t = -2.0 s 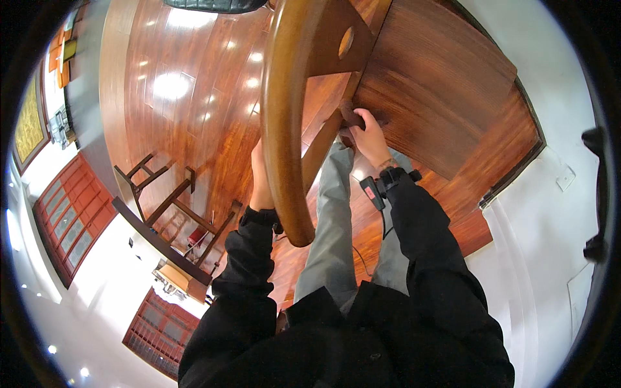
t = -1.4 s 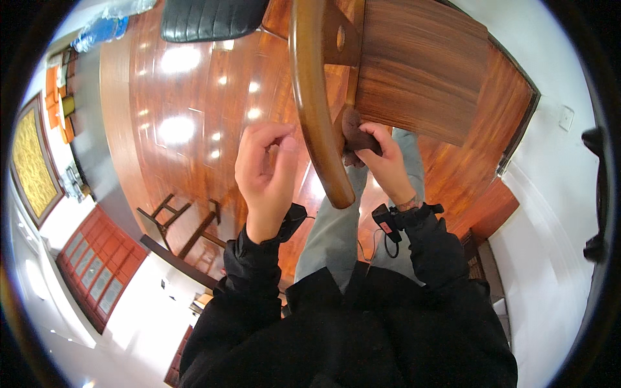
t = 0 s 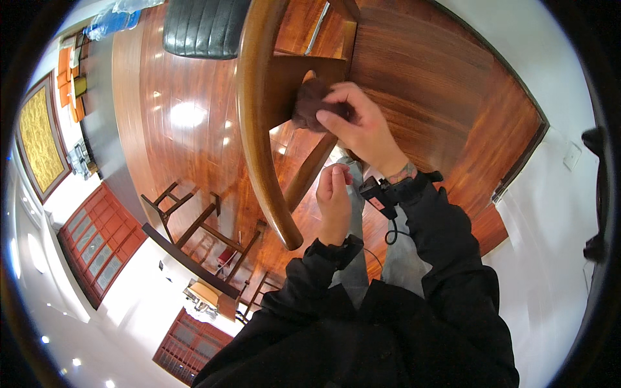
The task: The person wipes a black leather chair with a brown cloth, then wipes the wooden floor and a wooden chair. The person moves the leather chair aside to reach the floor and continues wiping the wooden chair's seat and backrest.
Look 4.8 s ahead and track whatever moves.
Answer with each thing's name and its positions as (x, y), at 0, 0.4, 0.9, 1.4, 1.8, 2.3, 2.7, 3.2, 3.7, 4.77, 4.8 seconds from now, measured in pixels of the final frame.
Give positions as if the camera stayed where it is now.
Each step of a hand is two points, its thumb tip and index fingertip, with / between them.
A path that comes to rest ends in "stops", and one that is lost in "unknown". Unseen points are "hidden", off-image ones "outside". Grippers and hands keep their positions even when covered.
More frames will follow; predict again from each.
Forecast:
brown cloth: (315, 105) (316, 70) (349, 81) (294, 95) (345, 74) (337, 57) outside (374, 23) (374, 33) (361, 118) (361, 118)
left hand: (335, 167)/(346, 168) (335, 142)/(346, 141) (333, 137)/(343, 137) (338, 154)/(349, 156) (345, 155)/(356, 157) (349, 148)/(360, 150) (346, 143)/(357, 145) (349, 147)/(358, 148) (350, 157)/(361, 158) (351, 186)/(357, 188) (351, 187)/(357, 189)
right hand: (318, 120)/(323, 106) (307, 89)/(309, 71) (343, 86)/(345, 75) (290, 123)/(284, 106) (340, 81)/(342, 69) (332, 57)/(332, 43) outside (365, 11)/(371, 8) (355, 48)/(349, 38) (346, 140)/(340, 130) (346, 140)/(340, 130)

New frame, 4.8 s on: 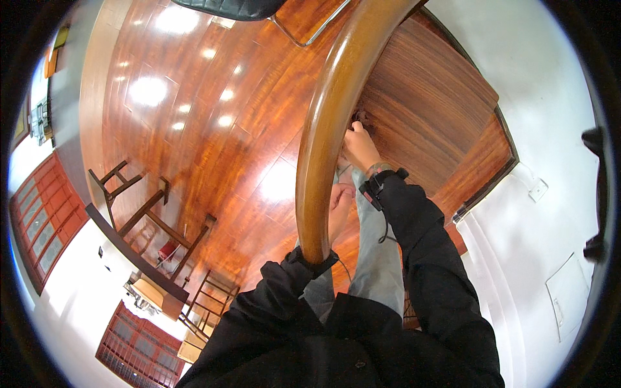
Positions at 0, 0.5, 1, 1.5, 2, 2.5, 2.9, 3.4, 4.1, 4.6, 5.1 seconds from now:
brown cloth: (361, 121) (410, 151) outside (352, 28) (311, 213) outside (332, 115) (419, 209) (456, 65) (518, 46) (547, 83)
wooden chair with curved backrest: (374, 87) (374, 87) (374, 87) (374, 87) (374, 87) (374, 87) (374, 87) (412, 95) (404, 102) (459, 84) (473, 44)
left hand: (348, 191)/(352, 194) (314, 217)/(319, 218) (281, 180)/(293, 177) (286, 183)/(291, 177) (261, 189)/(269, 181) (255, 207)/(262, 199) (303, 189)/(294, 156) (333, 166)/(319, 135) (328, 198)/(308, 153) (386, 118)/(375, 59) outside
right hand: (341, 141)/(336, 129) (422, 147)/(419, 134) outside (323, 109)/(315, 94) (325, 267)/(314, 258) outside (327, 138)/(318, 122) (412, 214)/(418, 199) (439, 26)/outside (520, 16)/outside (551, 51)/(565, 62)

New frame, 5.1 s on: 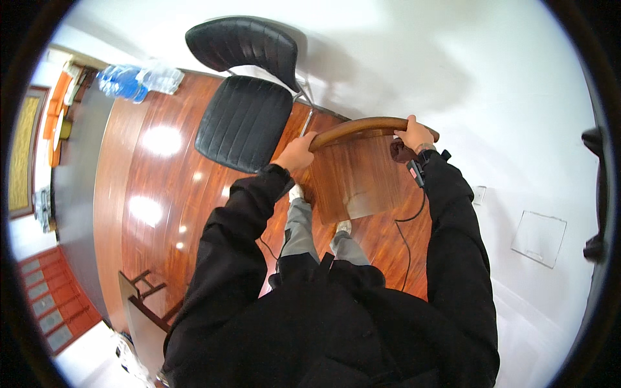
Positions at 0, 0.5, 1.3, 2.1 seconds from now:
brown cloth: (401, 151) (403, 143) (407, 130) (405, 124)
wooden chair with curved backrest: (357, 160) (348, 135) (362, 119) (364, 120)
left hand: (308, 152)/(316, 134) (324, 95)/(329, 89) (334, 71)/(338, 61) (333, 72)/(339, 59)
right hand: (397, 132)/(412, 125) (409, 125)/(424, 127) (410, 113)/(422, 118) (410, 106)/(425, 104)

